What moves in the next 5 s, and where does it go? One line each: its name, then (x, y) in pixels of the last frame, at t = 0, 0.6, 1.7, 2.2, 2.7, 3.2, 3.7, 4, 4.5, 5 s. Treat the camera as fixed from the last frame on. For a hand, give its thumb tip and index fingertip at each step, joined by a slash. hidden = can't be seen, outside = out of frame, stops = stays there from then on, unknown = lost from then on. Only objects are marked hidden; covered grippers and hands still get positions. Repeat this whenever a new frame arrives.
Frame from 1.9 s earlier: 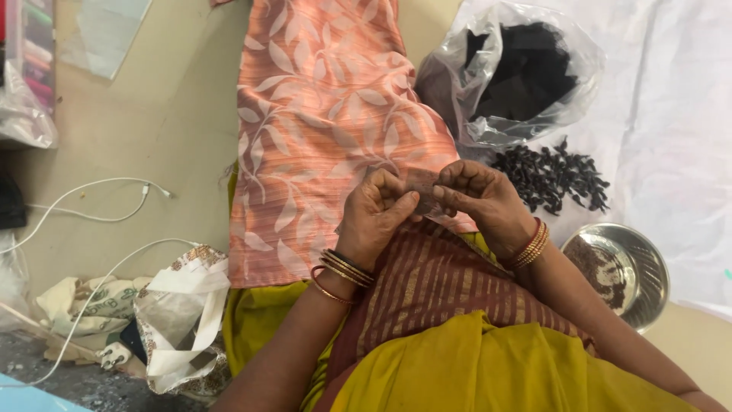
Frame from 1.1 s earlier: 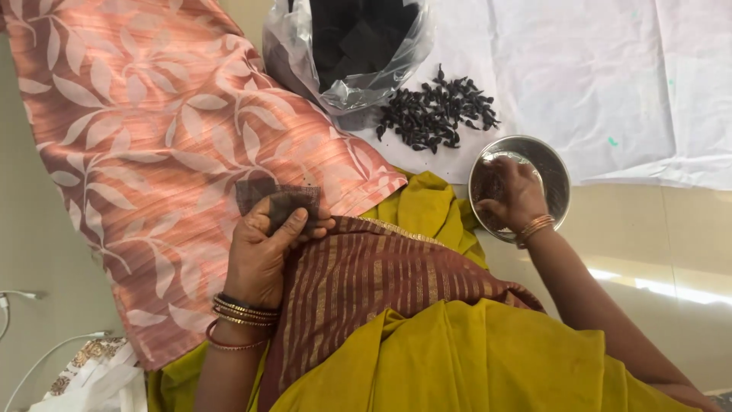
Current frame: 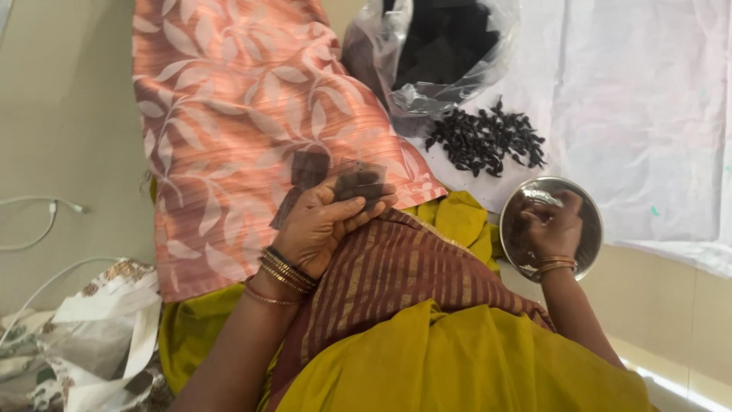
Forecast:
left hand: (362, 195)/(375, 180) (364, 206)/(381, 180) (363, 200)/(381, 179) (362, 199)/(383, 176) (366, 195)/(365, 193) (366, 194)/(380, 180) stops
right hand: (527, 213)/(555, 194) (373, 177)/(385, 143) (384, 165)/(373, 141) (392, 175)/(384, 162) (486, 157)/(493, 148) (534, 207)/(531, 201) (457, 158)/(468, 141) (380, 172)/(382, 162) (369, 170)/(377, 166) (503, 192)/(506, 187)

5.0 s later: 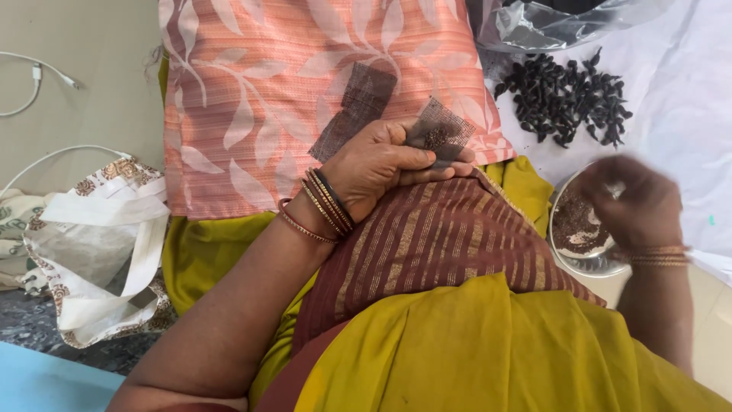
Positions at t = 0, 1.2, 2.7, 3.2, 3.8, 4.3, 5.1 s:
left hand: (430, 152)/(454, 142) (434, 145)/(443, 154) (439, 145)/(454, 144) (445, 146)/(461, 149) (443, 145)/(458, 155) (444, 146)/(456, 148) (443, 149)/(447, 158)
right hand: (575, 182)/(581, 177) (468, 165)/(467, 146) (466, 156)/(471, 152) (464, 152)/(469, 147) (458, 154)/(469, 129) (461, 153)/(483, 116) (460, 164)/(470, 128)

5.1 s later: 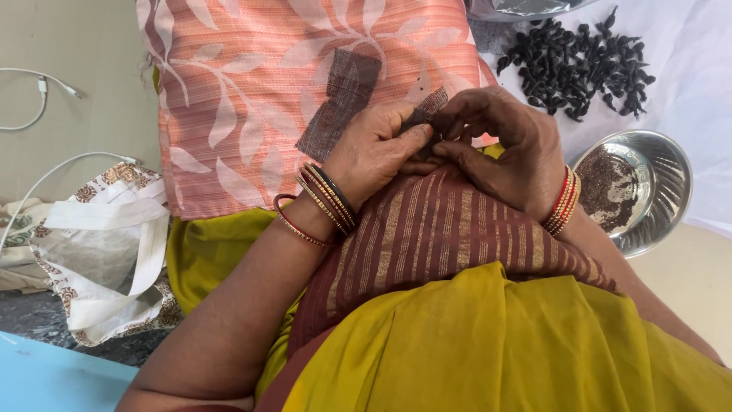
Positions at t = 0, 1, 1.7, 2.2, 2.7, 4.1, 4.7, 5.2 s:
black mesh fabric square: (429, 116) (435, 120) (434, 120) (440, 129) (441, 144) (430, 158) (414, 161) (423, 168)
left hand: (428, 129)/(433, 139) (426, 124)/(434, 132) (433, 133)/(438, 123) (431, 130)/(437, 124) (436, 159)/(432, 147) (430, 166)/(421, 135) (410, 166)/(396, 144) (418, 176)/(405, 150)
right hand: (444, 143)/(451, 104) (454, 138)/(449, 127) (460, 122)/(461, 114) (451, 133)/(452, 122) (458, 151)/(427, 122) (442, 155)/(440, 150) (442, 180)/(418, 133) (434, 193)/(431, 178)

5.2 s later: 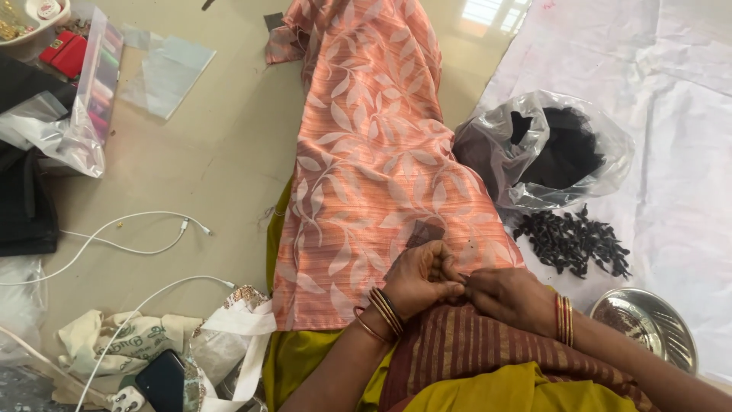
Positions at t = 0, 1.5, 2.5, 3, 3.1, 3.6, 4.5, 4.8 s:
left hand: (462, 287)/(451, 268) (458, 269)/(468, 273) (453, 284)/(448, 276) (450, 272)/(451, 292) (448, 271)/(450, 292) (452, 288)/(445, 292) (458, 281)/(466, 289) (450, 281)/(443, 290)
right hand: (474, 303)/(470, 293) (474, 292)/(450, 257) (456, 271)/(446, 265) (448, 283)/(451, 274) (447, 297)/(449, 278) (457, 266)/(447, 290) (447, 289)/(451, 278) (455, 261)/(467, 291)

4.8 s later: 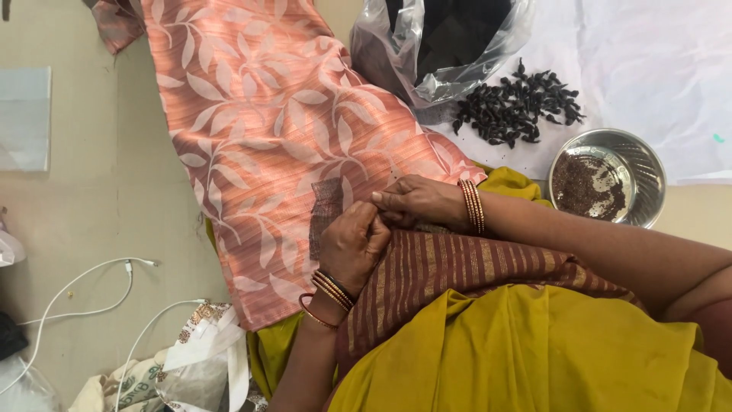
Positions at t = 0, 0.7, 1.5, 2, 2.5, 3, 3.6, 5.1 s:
black mesh fabric square: hidden hidden (374, 207) (375, 211) (376, 213) (379, 221) (404, 239) (384, 217)
left hand: (379, 216)/(376, 229) (357, 205)/(366, 229) (362, 208)/(369, 231) (374, 217)/(374, 232) (367, 216)/(373, 234) (377, 227)/(371, 243) (402, 251)/(401, 237) (387, 229)/(378, 232)
right hand: (372, 197)/(400, 219) (384, 223)/(381, 200) (392, 205)/(385, 182) (387, 215)/(388, 208) (390, 210)/(388, 196) (389, 224)/(386, 219) (411, 241)/(420, 243) (393, 227)/(404, 241)

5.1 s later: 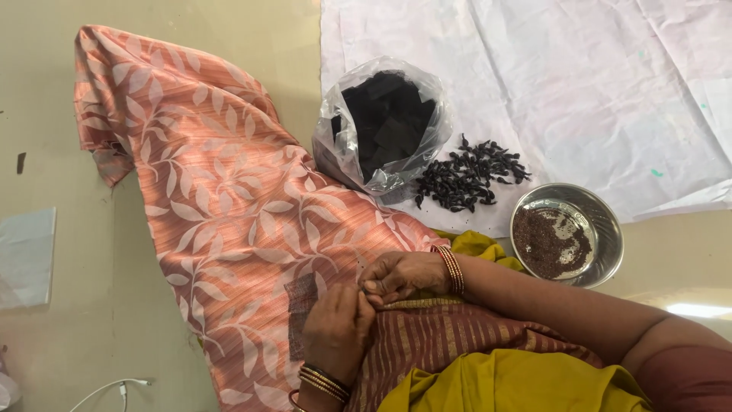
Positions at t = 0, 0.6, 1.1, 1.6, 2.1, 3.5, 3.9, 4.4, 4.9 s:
black mesh fabric square: (361, 287) (381, 218) (454, 177) (527, 164) hidden hidden hidden hidden hidden
black mesh fabric square: hidden hidden hidden hidden hidden (338, 280) (325, 281) (320, 278) (317, 277)
left hand: (365, 299)/(358, 302) (338, 285)/(338, 286) (337, 286)/(338, 288) (339, 289)/(339, 292) (337, 282)/(340, 289) (334, 279)/(330, 284) (324, 278)/(321, 285) (317, 276)/(309, 269) (326, 279)/(318, 268)
right hand: (370, 296)/(382, 308) (388, 214)/(382, 230) (464, 169)/(455, 173) (530, 166)/(529, 162) (401, 135)/(392, 127) (348, 280)/(334, 267) (367, 257)/(364, 248) (535, 222)/(553, 204) (521, 223)/(526, 197)

